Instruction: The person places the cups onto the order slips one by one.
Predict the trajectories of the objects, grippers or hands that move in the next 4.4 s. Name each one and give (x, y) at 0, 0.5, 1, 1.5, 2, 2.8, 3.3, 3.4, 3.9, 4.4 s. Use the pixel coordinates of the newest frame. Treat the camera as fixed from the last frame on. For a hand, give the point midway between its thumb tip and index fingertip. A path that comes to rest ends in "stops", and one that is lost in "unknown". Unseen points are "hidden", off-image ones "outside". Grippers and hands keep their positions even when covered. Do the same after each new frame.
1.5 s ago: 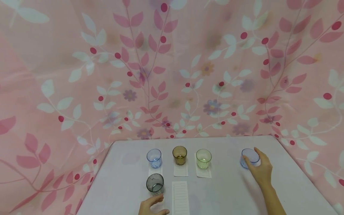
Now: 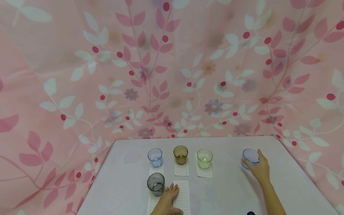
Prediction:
large blue glass cup: (250, 159) (251, 159) (251, 159) (250, 159) (250, 159) (250, 160) (248, 161) (248, 161) (243, 164) (237, 166)
right hand: (252, 156) (254, 157) (254, 158) (254, 159) (254, 159) (254, 159) (252, 160) (251, 161) (247, 163) (241, 165)

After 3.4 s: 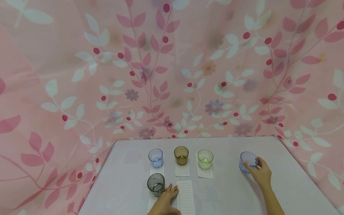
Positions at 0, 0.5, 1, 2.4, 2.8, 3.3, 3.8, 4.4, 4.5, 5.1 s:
large blue glass cup: (248, 162) (244, 164) (238, 166) (222, 170) (218, 171) (212, 173) (209, 175) (206, 177) (205, 177) (201, 179)
right hand: (252, 161) (247, 163) (242, 166) (224, 169) (220, 171) (215, 172) (211, 174) (208, 176) (207, 176) (202, 178)

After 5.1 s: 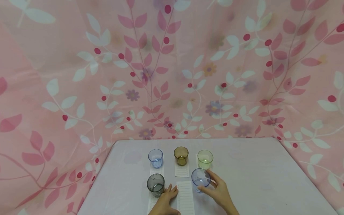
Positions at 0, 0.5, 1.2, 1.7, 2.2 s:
large blue glass cup: (200, 180) (196, 183) (191, 186) (188, 187) hidden
right hand: (202, 179) (198, 182) (192, 186) (190, 187) unknown

